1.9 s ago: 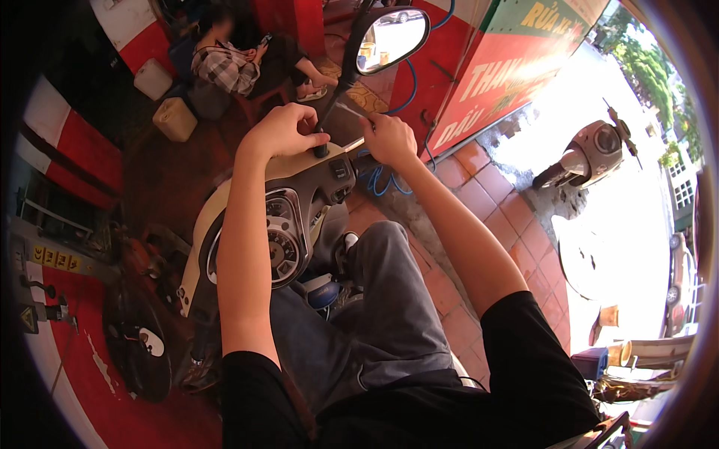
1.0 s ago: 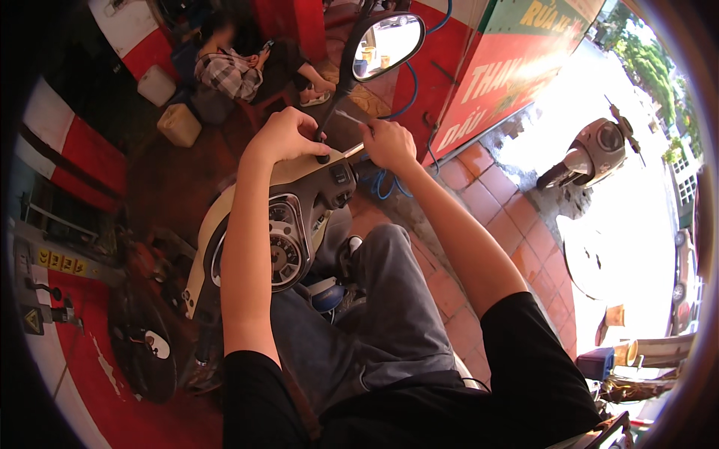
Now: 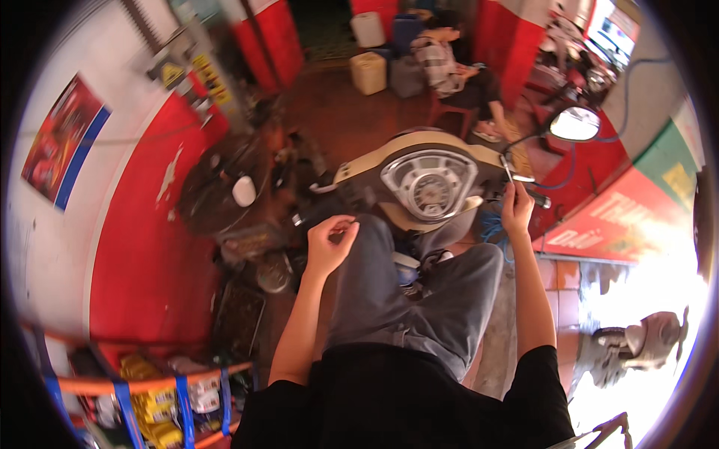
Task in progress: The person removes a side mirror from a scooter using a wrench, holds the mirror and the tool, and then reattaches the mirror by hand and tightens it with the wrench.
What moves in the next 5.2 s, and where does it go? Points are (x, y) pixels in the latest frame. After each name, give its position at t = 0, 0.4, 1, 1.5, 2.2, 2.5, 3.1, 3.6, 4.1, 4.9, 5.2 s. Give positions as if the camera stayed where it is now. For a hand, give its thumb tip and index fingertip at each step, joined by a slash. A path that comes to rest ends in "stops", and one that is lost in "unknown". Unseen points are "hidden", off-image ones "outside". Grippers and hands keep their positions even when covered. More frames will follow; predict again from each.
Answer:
silver open-end wrench: (509, 173) (301, 183) (287, 194) (285, 196) (288, 122) (296, 104) (289, 117) (288, 112) (362, 244) (402, 336) (401, 335)
black side mirror with stem: (244, 191) (244, 191) (238, 193) (229, 191) (277, 169) (293, 160) (295, 147) (302, 152) (401, 281) (451, 353) (447, 351)
small metal nut: hidden hidden hidden hidden hidden hidden hidden (239, 169) (273, 193) (395, 274) (393, 278)
left hand: (355, 224)/(352, 220) (260, 243)/(262, 244) (241, 205)/(237, 211) (232, 205)/(233, 205) (285, 199)/(289, 191) (243, 184)/(243, 185) (254, 179)/(252, 177) (248, 169)/(251, 171) (316, 208)/(320, 203) (392, 274)/(401, 270) (391, 283)/(398, 276)
right hand: (510, 185)/(508, 190) (312, 188)/(326, 186) (301, 198)/(310, 194) (296, 199)/(309, 198) (278, 137)/(288, 142) (289, 119)/(295, 127) (290, 130)/(298, 136) (293, 126)/(303, 131) (366, 256)/(385, 249) (411, 341)/(414, 335) (410, 339)/(412, 333)

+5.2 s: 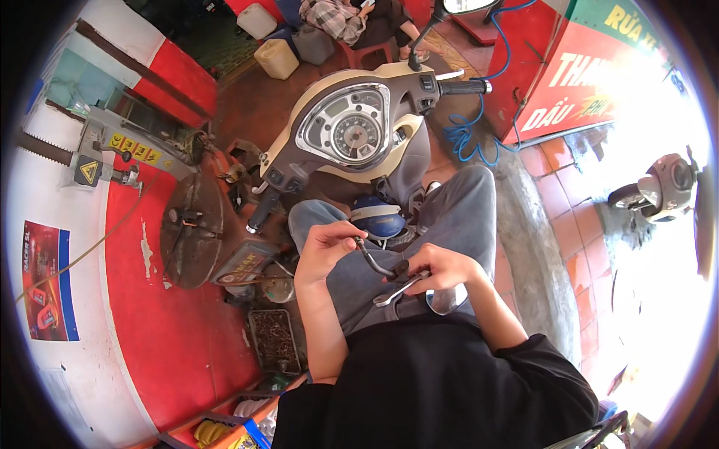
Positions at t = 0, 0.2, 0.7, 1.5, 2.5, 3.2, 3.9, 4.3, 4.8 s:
left hand: (357, 245)/(363, 234) (356, 245)/(363, 236) (356, 241)/(355, 240) (352, 250)/(358, 241) (356, 245)/(359, 232) (359, 256)/(359, 249) (362, 252)/(363, 244) stops
right hand: (411, 292)/(411, 284) (409, 293)/(416, 281) (405, 291)/(412, 283) (407, 290)/(419, 276) (413, 291)/(419, 281) (416, 293)/(424, 289) (419, 292)/(425, 290) (418, 292)/(427, 289) (417, 293)/(421, 292)

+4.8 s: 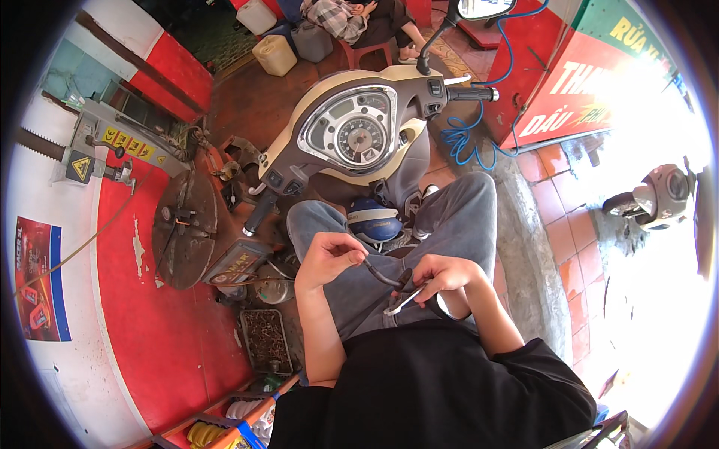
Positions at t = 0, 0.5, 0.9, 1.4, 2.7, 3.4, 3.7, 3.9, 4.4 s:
left hand: (363, 256)/(365, 253) (366, 263)/(368, 253) (366, 258)/(371, 248) (366, 261)/(367, 253) (367, 254)/(364, 252) (363, 256)/(379, 237) (369, 260)/(376, 238) (365, 263)/(377, 238) (356, 266)/(372, 233)
right hand: (418, 301)/(421, 300) (423, 301)/(428, 301) (422, 299)/(428, 300) (424, 300)/(428, 301) (425, 299)/(431, 298) (426, 298)/(434, 298) stops

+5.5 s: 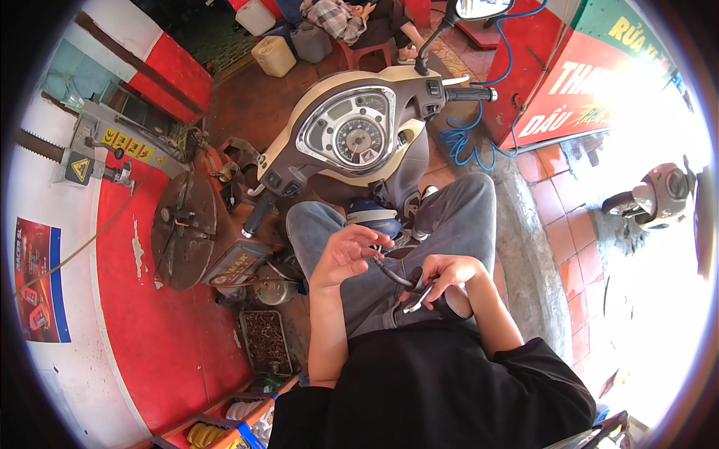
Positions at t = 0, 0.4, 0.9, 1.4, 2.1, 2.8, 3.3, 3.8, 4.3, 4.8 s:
silver open-end wrench: (420, 299) (420, 298) (419, 295) (419, 296) (419, 292) (366, 166) (284, 147) (316, 142) (335, 135) (327, 134)
black side mirror with stem: (455, 301) (455, 301) (454, 300) (454, 300) (455, 299) (350, 240) (223, 289) (238, 307) (245, 300) (252, 295)
small metal nut: (374, 258) (374, 260) (374, 258) (376, 257) (378, 256) hidden hidden hidden (307, 171) (314, 168)
left hand: (367, 265)/(375, 238) (372, 266)/(372, 240) (370, 263)/(378, 240) (371, 264)/(377, 237) (374, 259)/(379, 237) (351, 242)/(334, 209) (225, 281)/(207, 266) (233, 302)/(215, 277) (241, 294)/(222, 268) (249, 287)/(233, 263)
right hand: (427, 301)/(431, 303) (426, 301)/(433, 302) (425, 300)/(434, 301) (426, 300)/(436, 300) (425, 296)/(437, 295) (353, 191)/(353, 174) (292, 170)/(279, 142) (300, 186)/(294, 166) (313, 183)/(302, 165) (320, 179)/(312, 154)

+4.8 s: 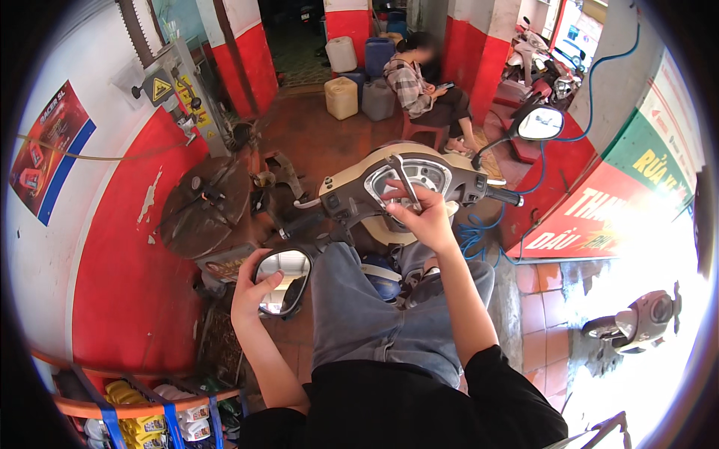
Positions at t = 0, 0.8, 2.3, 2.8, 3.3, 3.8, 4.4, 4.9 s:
silver open-end wrench: (406, 184) (409, 197) (418, 191) (418, 194) (419, 191) (420, 191) (423, 193) (423, 199)
black side mirror with stem: (282, 282) (286, 280) (292, 278) (296, 277) stops
small metal nut: (384, 204) (392, 210) (400, 211) (401, 213) (402, 211) (401, 216) stops
left hand: (279, 275)/(269, 250) (283, 274)/(273, 247) (291, 273)/(284, 248) (295, 272)/(288, 248) (297, 271)/(288, 248) (298, 271)/(291, 249) stops
right hand: (387, 214)/(387, 194) (392, 220)/(393, 205) (404, 212)/(401, 207) (404, 213)/(399, 213) (406, 215)/(403, 211) (406, 215)/(403, 214) (413, 212)/(407, 213) (409, 216)/(405, 215)

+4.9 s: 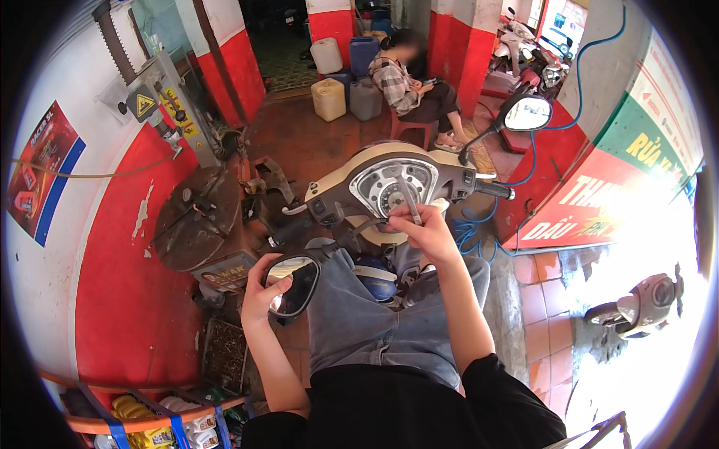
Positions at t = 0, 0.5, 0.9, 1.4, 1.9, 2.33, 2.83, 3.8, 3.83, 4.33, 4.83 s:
silver open-end wrench: (409, 199) (406, 192) (405, 197) (410, 198) (414, 191) (419, 194) (426, 199) (417, 200) (418, 200) (419, 202) (413, 202)
black side mirror with stem: (291, 285) (292, 285) (292, 285) (296, 283) (303, 282) (315, 281) (314, 279) (308, 282) stops
small metal nut: (388, 220) (391, 219) (390, 221) (391, 222) (397, 211) (406, 213) (407, 216) hidden hidden hidden hidden
left hand: (291, 280)/(283, 257) (291, 280)/(284, 257) (292, 279)/(286, 257) (295, 279)/(287, 256) (303, 274)/(296, 255) (296, 258)/(304, 256) (295, 256)/(305, 255) (291, 261)/(300, 255) stops
right hand: (396, 218)/(392, 217) (400, 214)/(393, 216) (398, 216)/(393, 217) (395, 219)/(392, 216) (404, 211)/(398, 210) (412, 208)/(403, 211) (415, 210)/(409, 210) (407, 221)/(403, 219) stops

